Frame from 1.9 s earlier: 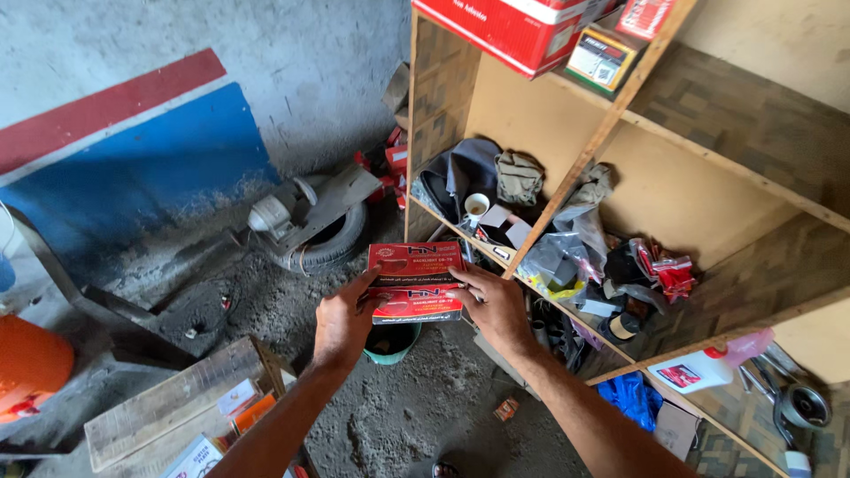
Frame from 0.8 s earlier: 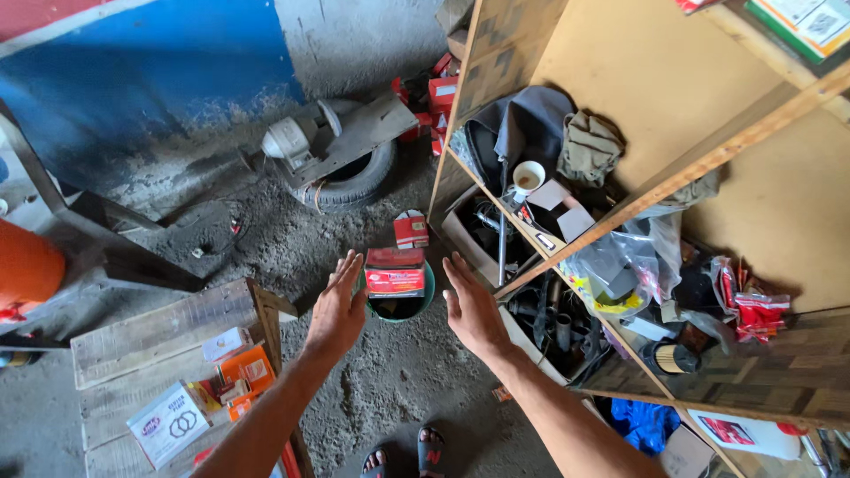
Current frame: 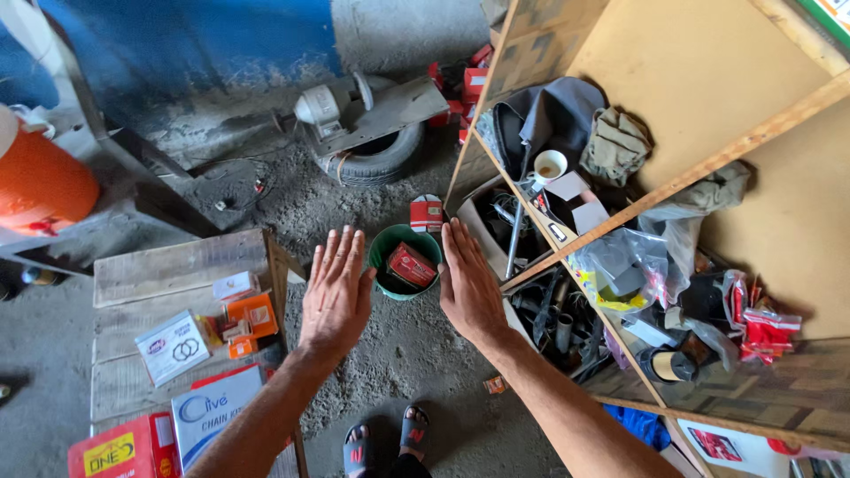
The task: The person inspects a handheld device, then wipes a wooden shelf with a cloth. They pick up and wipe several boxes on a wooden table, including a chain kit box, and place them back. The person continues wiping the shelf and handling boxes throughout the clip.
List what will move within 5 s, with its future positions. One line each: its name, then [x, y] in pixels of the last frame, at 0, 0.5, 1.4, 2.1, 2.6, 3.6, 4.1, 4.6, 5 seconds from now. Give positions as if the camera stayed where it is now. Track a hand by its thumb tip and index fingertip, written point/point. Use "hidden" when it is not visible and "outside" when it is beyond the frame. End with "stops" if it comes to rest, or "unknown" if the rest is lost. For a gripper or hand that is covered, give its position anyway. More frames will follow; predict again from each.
left hand: [369, 269]/[356, 232] [355, 325]/[333, 279] outside outside outside outside outside outside outside
right hand: [444, 268]/[450, 225] [420, 311]/[432, 261] outside outside outside outside outside outside outside

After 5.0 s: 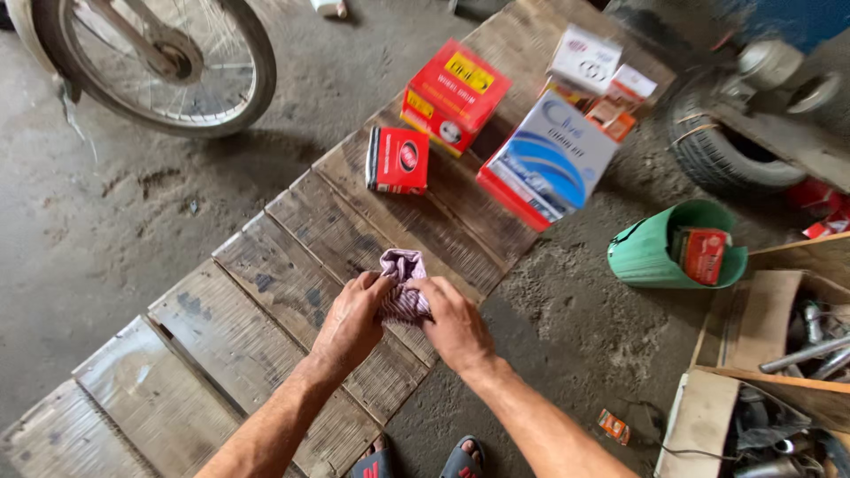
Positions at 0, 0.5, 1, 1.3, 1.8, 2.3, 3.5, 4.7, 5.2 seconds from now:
purple and white striped cloth: [402, 285] [484, 427] hidden hidden hidden hidden hidden hidden hidden
left hand: [376, 312]/[396, 281] [410, 369]/[435, 305] [515, 470]/[520, 376] outside/[644, 393] outside outside unknown
right hand: [426, 315]/[413, 283] [482, 369]/[487, 312] outside/[660, 437] outside unknown

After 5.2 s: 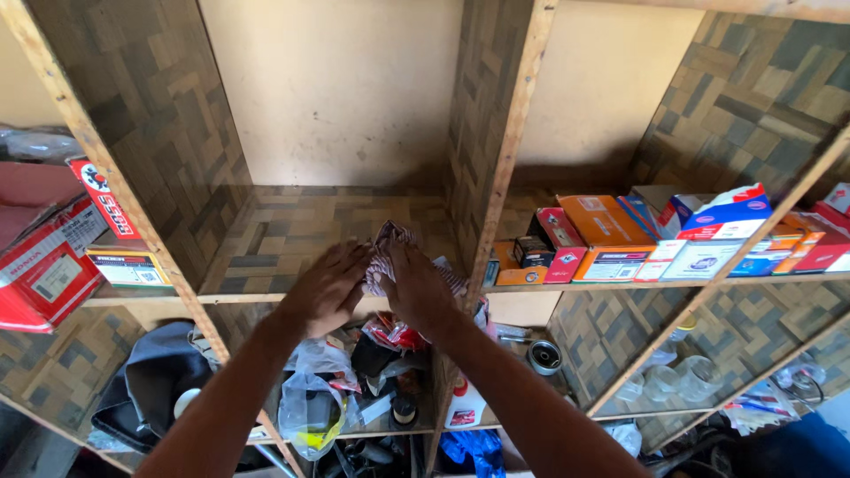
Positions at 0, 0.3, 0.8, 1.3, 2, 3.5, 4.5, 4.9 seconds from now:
purple and white striped cloth: [393, 256] [384, 254] [391, 253] [413, 256] [378, 274] [383, 268] [359, 252] [370, 254]
left hand: [363, 284]/[369, 251] [355, 289]/[357, 254] [354, 282]/[355, 248] [352, 281]/[350, 243] [352, 288]/[353, 249] [348, 285]/[360, 259] [346, 299]/[347, 245] [345, 282]/[355, 262]
right hand: [380, 280]/[387, 248] [368, 284]/[361, 251] [381, 282]/[388, 256] [397, 265]/[416, 250] [386, 265]/[381, 255] [420, 268]/[418, 261] [327, 277]/[344, 239] [373, 268]/[374, 259]

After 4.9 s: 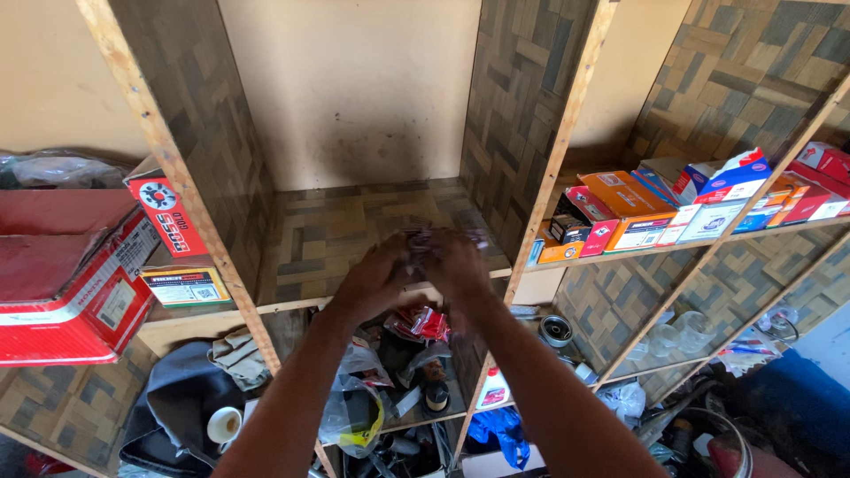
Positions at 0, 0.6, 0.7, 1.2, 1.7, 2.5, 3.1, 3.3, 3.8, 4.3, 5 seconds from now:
purple and white striped cloth: [425, 247] [467, 240] [458, 241] [411, 257] [446, 244] [445, 220] [431, 244] [447, 227] [435, 204] [408, 219] [445, 230]
left hand: [406, 276]/[409, 256] [406, 268]/[399, 232] [404, 266]/[398, 231] [401, 263]/[397, 228] [409, 271]/[404, 238] [402, 249]/[384, 218] [396, 243]/[382, 214] [396, 246]/[382, 220] [393, 243]/[380, 212] [387, 243]/[376, 216] [397, 256]/[379, 221]
right hand: [429, 260]/[427, 251] [439, 260]/[445, 229] [429, 257]/[427, 231] [407, 275]/[398, 238] [448, 261]/[450, 238] [437, 231]/[441, 207] [437, 260]/[432, 231] [446, 243]/[454, 218] [425, 216]/[431, 191] [411, 232]/[401, 206] [434, 248]/[445, 224]

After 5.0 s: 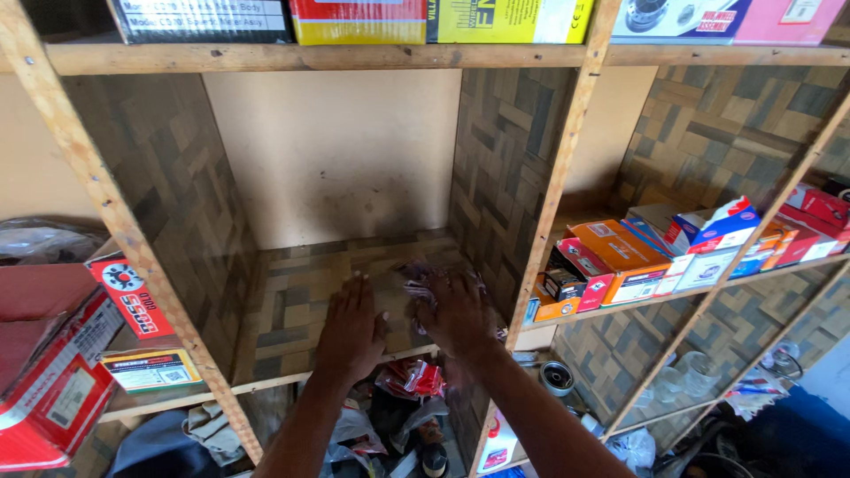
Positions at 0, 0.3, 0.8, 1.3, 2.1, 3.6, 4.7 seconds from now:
purple and white striped cloth: [433, 285] [439, 282] [434, 271] [402, 297] [430, 262] [369, 260] [379, 306]
left hand: [383, 315]/[365, 278] [385, 312]/[359, 276] [347, 312]/[315, 281] [347, 312]/[314, 282] [349, 309]/[317, 279] [346, 309]/[312, 280] [375, 306]/[365, 279]
right hand: [422, 305]/[432, 279] [434, 295]/[443, 268] [426, 284]/[432, 261] [399, 315]/[396, 282] [426, 276]/[435, 252] [374, 277]/[368, 251] [374, 324]/[367, 285]

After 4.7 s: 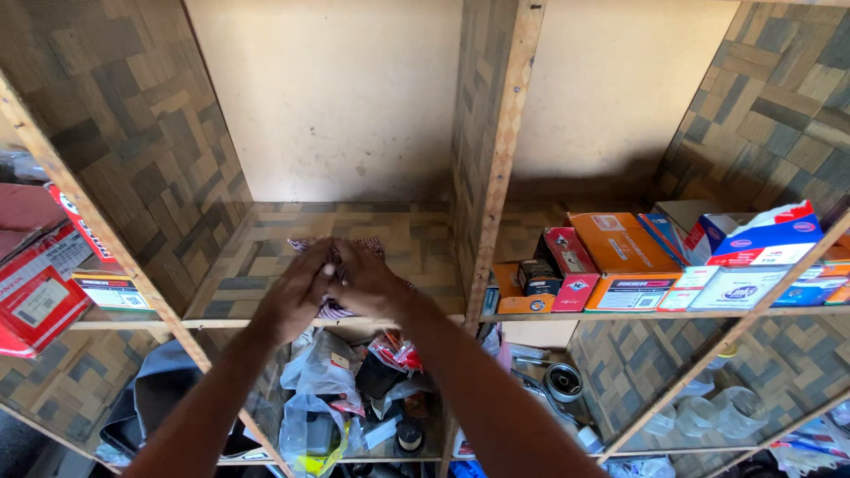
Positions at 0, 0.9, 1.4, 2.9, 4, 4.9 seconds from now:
purple and white striped cloth: [337, 270] [328, 267] [263, 283] [265, 258] [316, 262] [341, 260]
left hand: [328, 269]/[327, 240] [358, 291]/[348, 266] [279, 307]/[268, 281] [278, 280]/[269, 257] [329, 276]/[327, 235] [305, 283]/[318, 240]
right hand: [328, 286]/[332, 247] [367, 270]/[378, 245] [322, 286]/[339, 257] [324, 287]/[340, 255] [340, 283]/[335, 238] [354, 290]/[358, 248]

